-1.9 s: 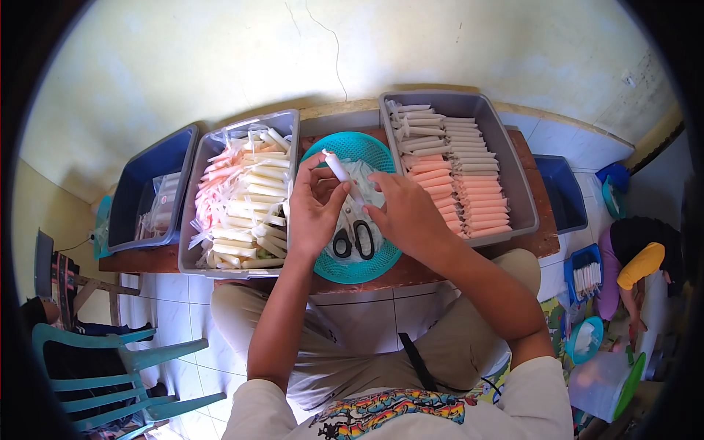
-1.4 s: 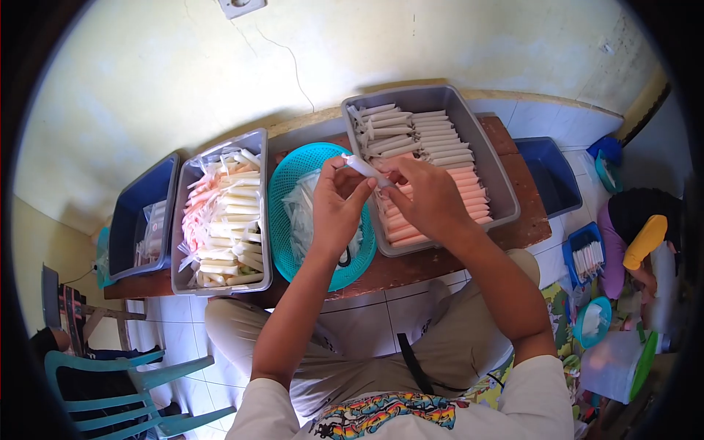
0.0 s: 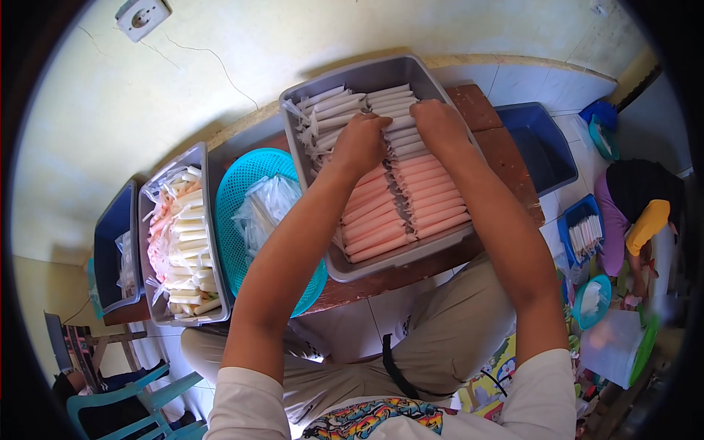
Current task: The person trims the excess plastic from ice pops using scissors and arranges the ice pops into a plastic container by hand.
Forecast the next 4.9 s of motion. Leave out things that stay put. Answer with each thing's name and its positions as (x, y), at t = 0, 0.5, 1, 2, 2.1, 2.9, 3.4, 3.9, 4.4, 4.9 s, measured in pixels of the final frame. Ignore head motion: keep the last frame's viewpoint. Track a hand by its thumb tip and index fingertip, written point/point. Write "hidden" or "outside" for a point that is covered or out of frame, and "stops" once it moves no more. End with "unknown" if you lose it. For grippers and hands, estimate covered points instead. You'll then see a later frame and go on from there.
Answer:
left hand: (376, 130)/(388, 121) (377, 134)/(388, 120) (379, 134)/(386, 118) (396, 149)/(392, 136) (395, 148)/(389, 136) (390, 141)/(386, 132) (386, 142)/(381, 133) (334, 154)/(330, 141) (257, 212)/(252, 201) (241, 219)/(235, 209)
right hand: (420, 114)/(418, 116) (419, 114)/(418, 117) (419, 116)/(416, 118) (430, 130)/(421, 128) (428, 130)/(421, 126) (421, 129)/(419, 124) (421, 136)/(420, 123) (370, 160)/(368, 134) (292, 215)/(279, 189) (266, 226)/(251, 202)

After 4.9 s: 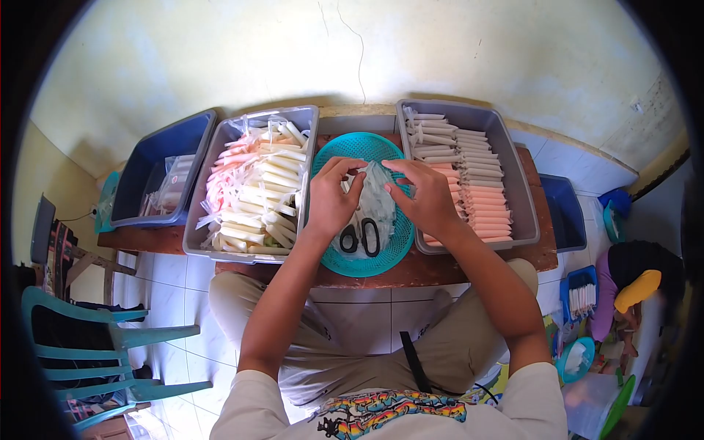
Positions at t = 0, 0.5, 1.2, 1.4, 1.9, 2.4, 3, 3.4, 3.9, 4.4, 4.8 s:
white ice pop: hidden hidden (444, 157) (444, 155) (444, 157) (443, 151) (420, 156) (375, 172) (360, 193) (350, 191) (342, 181)
left hand: (362, 175)/(364, 163) (398, 157)/(401, 147) (427, 154)/(436, 152) (427, 156)/(429, 156) (428, 158)/(428, 157) (444, 152)/(441, 146) (422, 149)/(418, 141) (375, 177)/(377, 162) (369, 197)/(370, 176) (345, 204)/(347, 182) (335, 194)/(338, 172)
right hand: (389, 186)/(386, 162) (421, 156)/(424, 134) (457, 161)/(454, 153) (452, 162)/(450, 157) (449, 162)/(449, 157) (442, 156)/(444, 148) (418, 155)/(422, 142) (386, 178)/(378, 161) (374, 174)/(371, 167) (383, 163)/(380, 161) (379, 164)/(376, 152)

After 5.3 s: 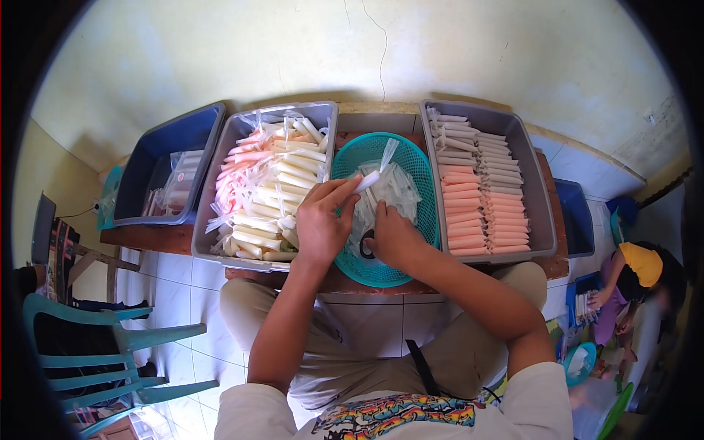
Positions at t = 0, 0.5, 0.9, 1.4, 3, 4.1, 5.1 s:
black-handled scissors: (373, 225) (372, 223) (384, 216) (401, 210) (396, 215) (396, 204) (376, 208)
white ice pop: (364, 184) (363, 188) (360, 185) (346, 174) (351, 182) (350, 177) (353, 173)
left hand: (355, 197)/(359, 176) (354, 202)/(357, 180) (352, 198)/(354, 176) (338, 188)/(338, 167) (334, 192)/(345, 175) (335, 189)/(340, 171) (347, 190)/(343, 168)
right hand: (368, 243)/(386, 202) (372, 243)/(382, 206) (381, 242)/(392, 210) (387, 248)/(402, 188) (382, 258)/(387, 194) (375, 234)/(396, 180) (375, 239)/(382, 201)

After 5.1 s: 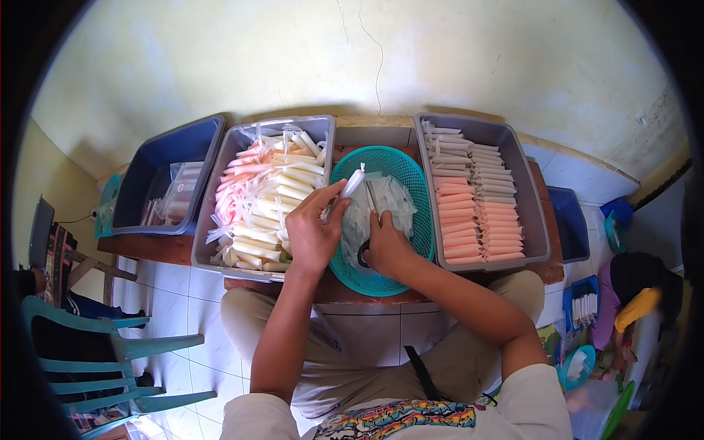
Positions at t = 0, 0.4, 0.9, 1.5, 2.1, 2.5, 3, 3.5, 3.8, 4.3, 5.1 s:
white ice pop: (351, 186) (356, 186) (398, 189) (486, 163) (490, 159) (490, 162) (488, 164) (487, 164) (488, 165) (494, 164) hidden
left hand: (345, 202)/(341, 180) (354, 204)/(347, 174) (405, 208)/(383, 160) (473, 159)/(467, 152) (476, 158)/(480, 153) (470, 170)/(481, 160) (465, 171)/(479, 160) (467, 172)/(478, 162) (468, 172)/(479, 161) (474, 159)/(482, 152) (454, 159)/(463, 147)
right hand: (372, 250)/(379, 212) (369, 248)/(374, 213) (406, 223)/(411, 204) (498, 174)/(497, 163) (505, 162)/(498, 159) (503, 163)/(498, 164) (502, 168)/(495, 163) (498, 171)/(495, 166) (498, 173)/(495, 160) (505, 177)/(503, 162) (479, 167)/(476, 151)

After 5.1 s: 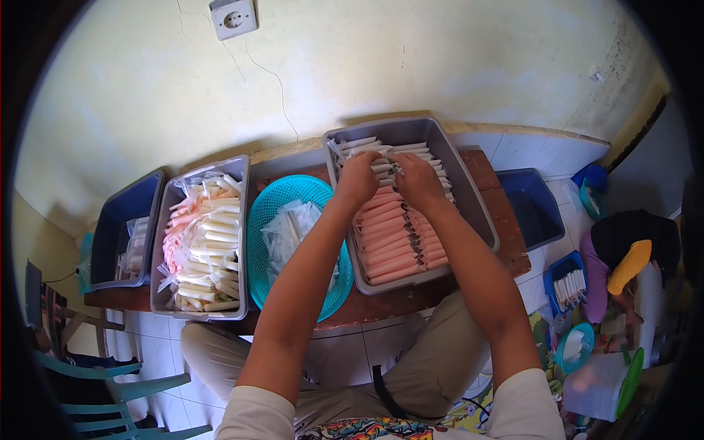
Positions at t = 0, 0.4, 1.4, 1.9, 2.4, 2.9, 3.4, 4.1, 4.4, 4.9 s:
black-handled scissors: (297, 235) (297, 235) (297, 235) (297, 235) (297, 235) (297, 235) (306, 253) (310, 255) (314, 242) (314, 249)
white ice pop: hidden (381, 170) (383, 164) (372, 157) (315, 184) (263, 215) (251, 211) (253, 214) stops
left hand: (370, 170)/(378, 155) (369, 178)/(376, 164) (382, 171)/(383, 157) (373, 161)/(364, 139) (318, 194)/(311, 173) (269, 227)/(262, 210) (255, 222)/(245, 205) (257, 226)/(249, 212) stops
right hand: (398, 172)/(392, 157) (393, 169)/(381, 161) (389, 168)/(387, 161) (378, 178)/(377, 148) (323, 219)/(319, 172) (286, 253)/(270, 216) (297, 286)/(304, 260) (300, 280)/(309, 248) (302, 274)/(304, 233) (301, 299)/(292, 229)

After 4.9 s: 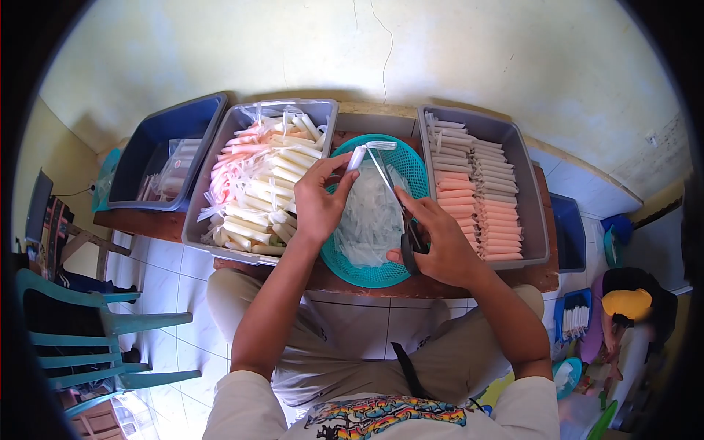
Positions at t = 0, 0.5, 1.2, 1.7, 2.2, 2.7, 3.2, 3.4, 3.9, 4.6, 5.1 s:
black-handled scissors: (404, 213) (400, 211) (398, 214) (396, 217) (381, 213) (370, 220) (369, 220) (370, 220) (394, 213) stops
white ice pop: (355, 161) (364, 174) (367, 179) (364, 179) (363, 176) (361, 175) (361, 179) (361, 181) (386, 201) (481, 183) (493, 164)
left hand: (353, 174)/(350, 154) (362, 187)/(362, 167) (361, 190)/(365, 172) (359, 189)/(362, 172) (359, 187)/(364, 164) (360, 188)/(363, 158) (362, 191)/(363, 162) (362, 193)/(363, 164) (388, 203)/(376, 178) (468, 177)/(466, 161) (480, 156)/(479, 151)
right hand: (389, 260)/(397, 187) (384, 247)/(396, 183) (382, 241)/(392, 189) (382, 239)/(390, 194) (361, 239)/(384, 192) (374, 234)/(381, 196) (370, 238)/(380, 200) (369, 242)/(378, 201) (402, 235)/(402, 202) (491, 198)/(491, 188) (505, 174)/(502, 169)

